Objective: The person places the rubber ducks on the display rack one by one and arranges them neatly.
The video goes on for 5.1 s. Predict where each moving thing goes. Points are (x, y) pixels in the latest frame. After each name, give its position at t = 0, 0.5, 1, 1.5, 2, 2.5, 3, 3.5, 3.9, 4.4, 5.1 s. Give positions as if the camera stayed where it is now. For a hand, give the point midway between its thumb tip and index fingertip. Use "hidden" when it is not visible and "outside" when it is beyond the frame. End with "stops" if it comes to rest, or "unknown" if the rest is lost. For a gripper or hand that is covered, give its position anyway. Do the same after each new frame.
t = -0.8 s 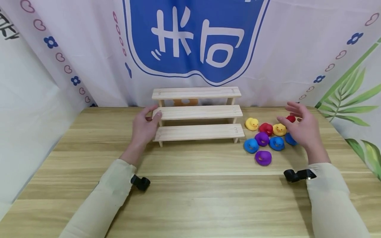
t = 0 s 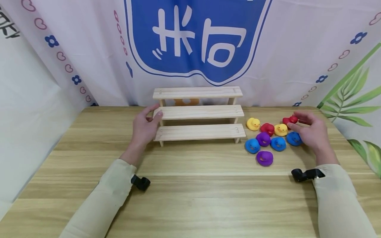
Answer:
red rubber duck: (290, 121) (289, 121) (289, 122) (290, 118) (286, 110) (276, 107) (255, 105) (228, 98) (211, 95) (191, 94) (174, 93)
right hand: (286, 116) (284, 116) (283, 117) (284, 113) (279, 105) (269, 102) (248, 101) (221, 96) (203, 95) (184, 94) (167, 93)

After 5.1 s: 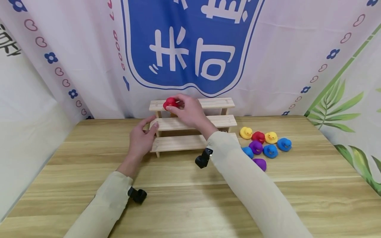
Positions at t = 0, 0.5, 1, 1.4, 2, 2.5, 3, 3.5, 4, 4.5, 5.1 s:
right hand: (163, 104) (160, 101) (160, 101) (161, 101) (166, 102) (176, 105) (197, 111) (219, 113) (230, 111) (234, 112) (241, 122)

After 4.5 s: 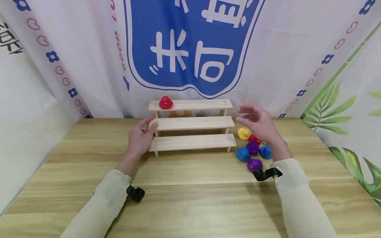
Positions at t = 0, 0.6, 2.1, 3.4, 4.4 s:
yellow rubber duck: (243, 134) (243, 134) (242, 134) (242, 126) (239, 120)
right hand: (232, 113) (239, 123) (236, 134) (236, 124) (232, 118)

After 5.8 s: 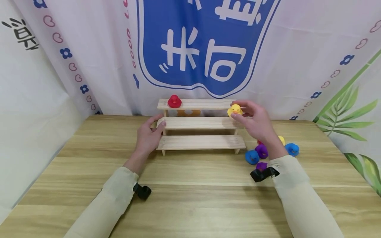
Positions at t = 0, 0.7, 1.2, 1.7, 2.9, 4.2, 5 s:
yellow rubber duck: (235, 110) (214, 103) (204, 103) (202, 102) stops
right hand: (226, 108) (206, 103) (198, 102) (197, 101) (195, 102) (200, 103) (229, 113)

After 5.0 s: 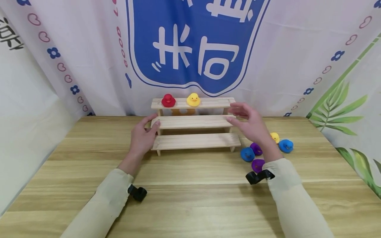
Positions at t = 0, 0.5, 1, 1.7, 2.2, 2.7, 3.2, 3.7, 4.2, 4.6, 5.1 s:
red rubber duck: (259, 138) (259, 138) (259, 138) (259, 138) (259, 138) (259, 137) (259, 135) (256, 130) (253, 124) (252, 121) (249, 114)
right hand: (223, 111) (237, 111) (246, 117) (254, 127) (252, 133) (253, 137) (252, 135) (249, 128) (245, 124) (245, 119) (242, 112)

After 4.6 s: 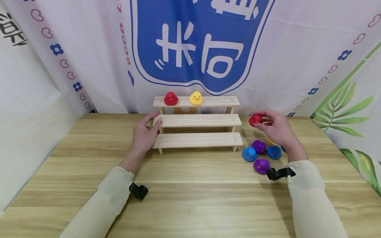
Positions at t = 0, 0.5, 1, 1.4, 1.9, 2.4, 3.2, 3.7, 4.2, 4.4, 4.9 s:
red rubber duck: (255, 120) (253, 114) (248, 109) (242, 108) (236, 108) (228, 103) (224, 100) stops
right hand: (248, 118) (246, 111) (242, 107) (236, 105) (230, 106) (223, 102) (219, 99) (219, 99) (227, 101) (233, 102) (245, 110)

